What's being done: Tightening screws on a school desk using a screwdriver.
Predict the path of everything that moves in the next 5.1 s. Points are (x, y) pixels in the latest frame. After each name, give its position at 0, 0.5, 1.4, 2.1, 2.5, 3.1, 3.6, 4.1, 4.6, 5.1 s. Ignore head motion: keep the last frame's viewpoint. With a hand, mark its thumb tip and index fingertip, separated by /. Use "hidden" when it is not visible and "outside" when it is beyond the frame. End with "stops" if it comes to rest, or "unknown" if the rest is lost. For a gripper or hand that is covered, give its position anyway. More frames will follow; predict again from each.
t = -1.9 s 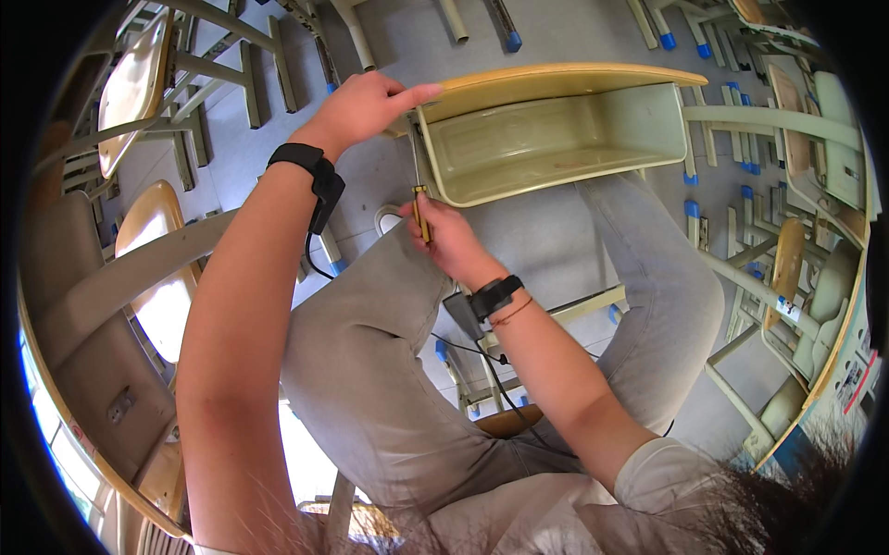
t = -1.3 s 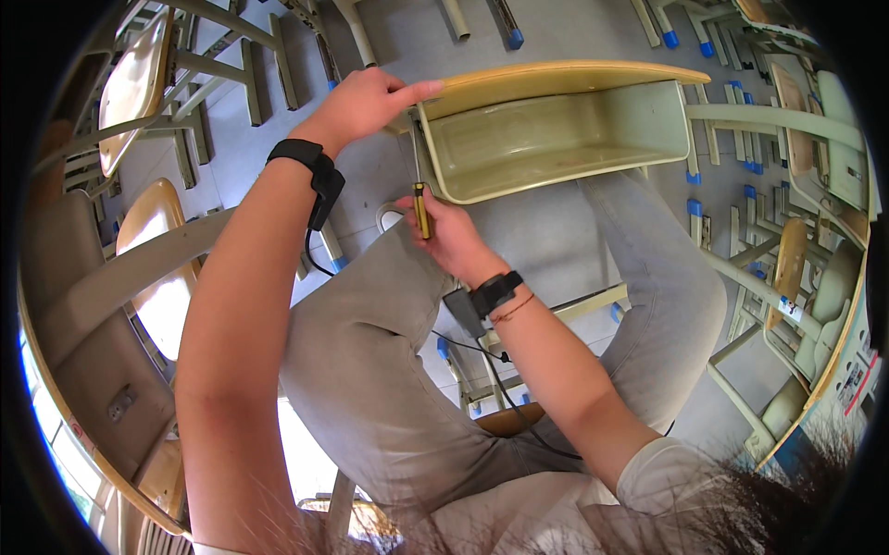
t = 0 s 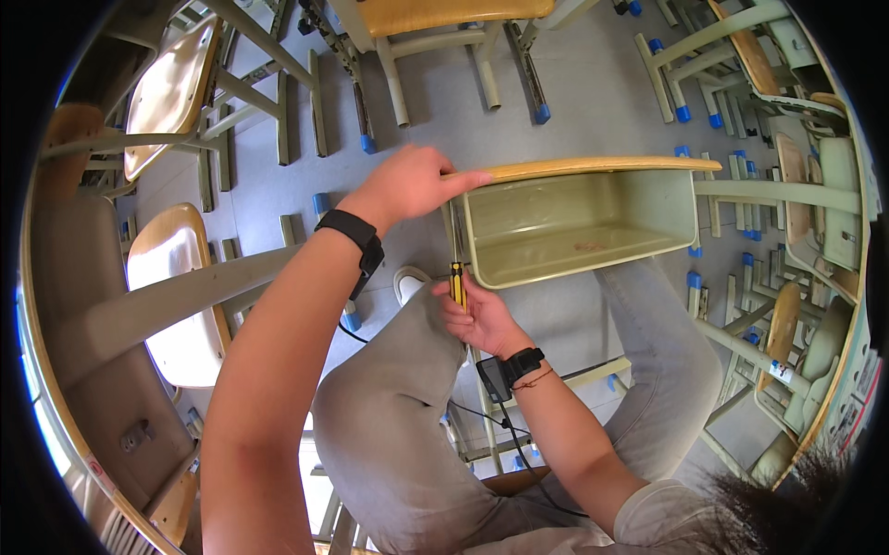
left hand: (485, 180)/(433, 195) (482, 181)/(443, 182) (480, 181)/(442, 183) (484, 177)/(437, 191) (483, 178)/(436, 190) (484, 177)/(434, 190) (479, 170)/(437, 182) (376, 156)/(365, 168) (423, 232)/(416, 229) (439, 197)/(445, 195)
right hand: (466, 267)/(443, 286) (463, 266)/(450, 285) (457, 277)/(450, 283) (461, 268)/(445, 278) (451, 270)/(435, 281) (450, 275)/(441, 278) (455, 269)/(448, 277) (464, 272)/(452, 275) (461, 271)/(450, 275) (466, 281)/(456, 279)

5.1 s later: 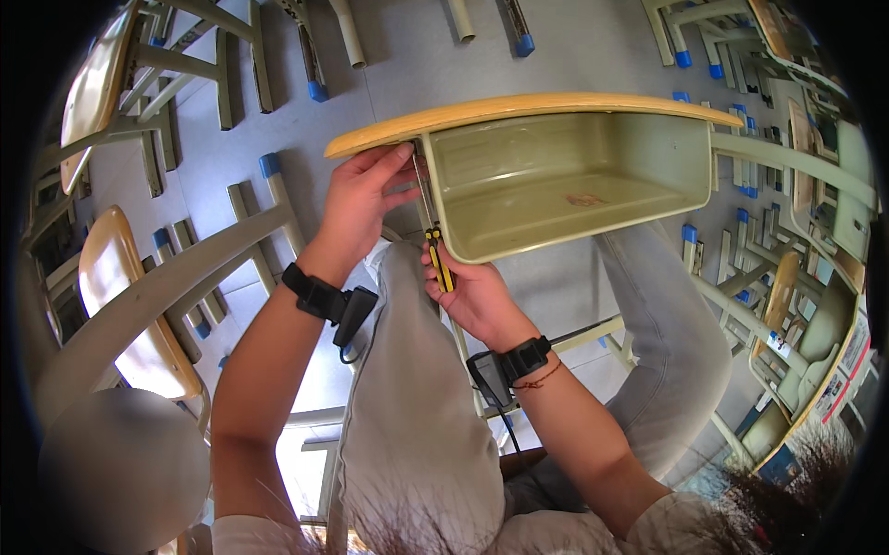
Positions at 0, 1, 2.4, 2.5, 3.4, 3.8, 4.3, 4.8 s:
left hand: (406, 144)/(415, 140) (411, 150)/(422, 143) (402, 150)/(411, 141) (404, 149)/(415, 141) (403, 165)/(413, 148) stops
right hand: (445, 246)/(433, 243) (443, 255)/(435, 254) (441, 251)/(437, 247) (445, 254)/(440, 248) (445, 243)/(423, 258) stops

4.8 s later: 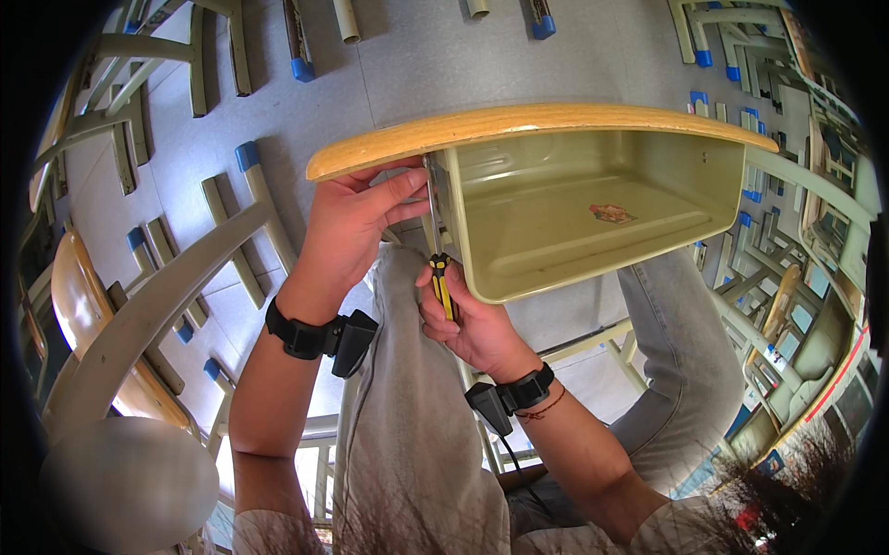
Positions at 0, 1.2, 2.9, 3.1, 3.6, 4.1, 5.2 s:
yellow and black screwdriver: hidden (431, 265) (438, 262) (436, 265) (430, 263) (428, 288) (433, 288)
left hand: (409, 170)/(417, 151) (407, 169)/(417, 148) (411, 152)/(421, 141) (407, 152)/(418, 140) (412, 154)/(421, 141) (369, 191)/(374, 186) (390, 156)/(382, 107)

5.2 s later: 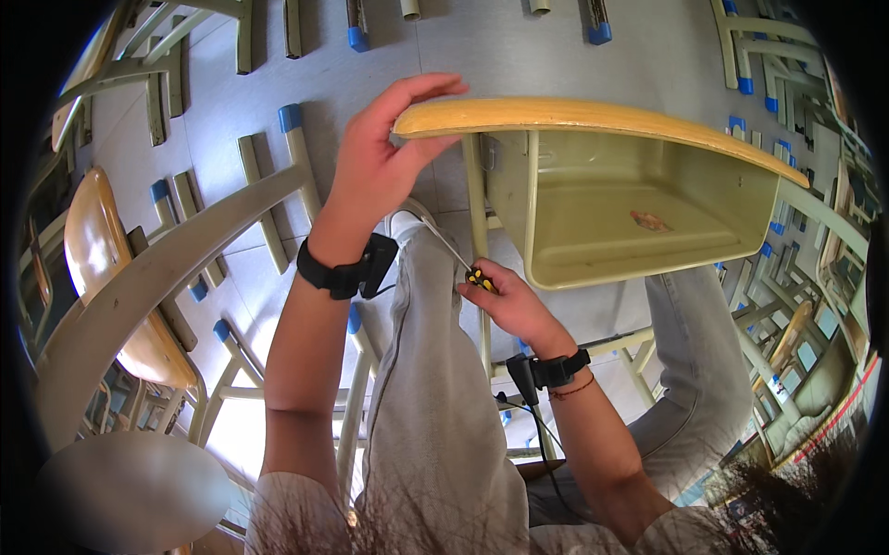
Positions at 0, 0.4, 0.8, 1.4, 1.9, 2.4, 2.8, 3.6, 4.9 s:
yellow and black screwdriver: (469, 272) (471, 273) (507, 292) (723, 315) (749, 305) (736, 290) (706, 302) (746, 268) hidden
wood-topped school desk with olive metal frame: (632, 205) (635, 203) (639, 209) (633, 181) (619, 183) (669, 195) (666, 202) (700, 190) (649, 153)
left hand: (458, 132)/(455, 83) (451, 108)/(457, 83) (454, 108)/(458, 81) (435, 101)/(423, 85) (426, 92)/(403, 76) (412, 95)/(392, 78) (452, 79)/(419, 65) (534, 40)/(497, 21) (534, 179)/(488, 155)
right hand: (460, 285)/(473, 286) (462, 286)/(476, 290) (505, 297)/(527, 301) (709, 321)/(701, 319) (738, 327)/(721, 327) (729, 318)/(708, 313) (713, 322)/(697, 301) (735, 289)/(711, 295) (739, 151)/(741, 137)

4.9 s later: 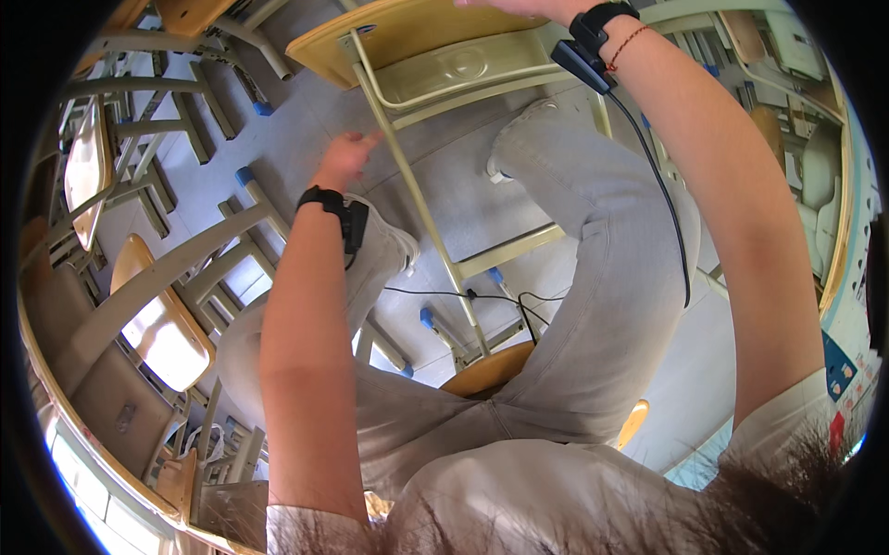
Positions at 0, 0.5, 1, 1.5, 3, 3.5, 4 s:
wood-topped school desk with olive metal frame: (465, 67) (465, 80) (459, 80) (433, 84) (421, 114) (416, 111) (458, 69)
left hand: (388, 134)/(366, 139) (418, 161)/(414, 158) (421, 165)/(418, 158) (400, 175)/(396, 170) (402, 158)/(399, 157) (398, 154)/(395, 150) (386, 126)/(386, 122)
right hand: (468, 11)/(477, 2) (449, 4)/outside (435, 8)/outside (404, 12)/(420, 2) unknown

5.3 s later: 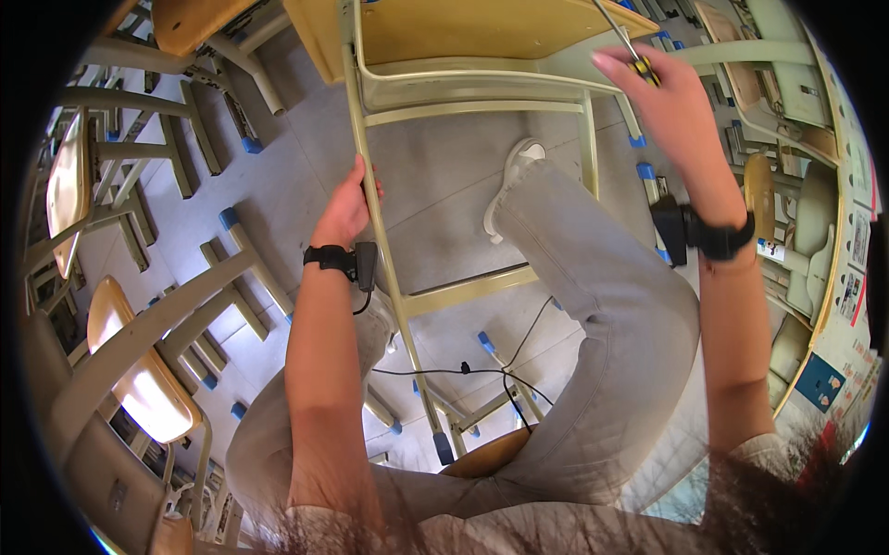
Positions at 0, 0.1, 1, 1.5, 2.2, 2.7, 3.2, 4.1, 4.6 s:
yellow and black screwdriver: (636, 58) (663, 88) (793, 230) (779, 261) (778, 282) (737, 312) (681, 417) (552, 494) (579, 469)
wood-topped school desk with olive metal frame: (479, 86) (484, 83) (509, 66) (507, 74) (501, 80) (499, 52) (498, 41) (562, 85) (548, 82)
left hand: (358, 150)/(379, 164) (358, 147)/(378, 162) (369, 123)/(370, 140) (380, 133)/(375, 150) (378, 125)/(365, 144) (380, 122)/(368, 141) (402, 112)/(382, 134) (404, 114)/(379, 129) (424, 101)/(398, 112)
right hand: (607, 66)/(614, 68) (628, 92)/(632, 91) (773, 211)/(761, 199) (761, 247)/(751, 235) (749, 272)/(739, 258) (714, 314)/(702, 303) (630, 444)/(635, 425) (549, 508)/(556, 494) (563, 492)/(570, 472)

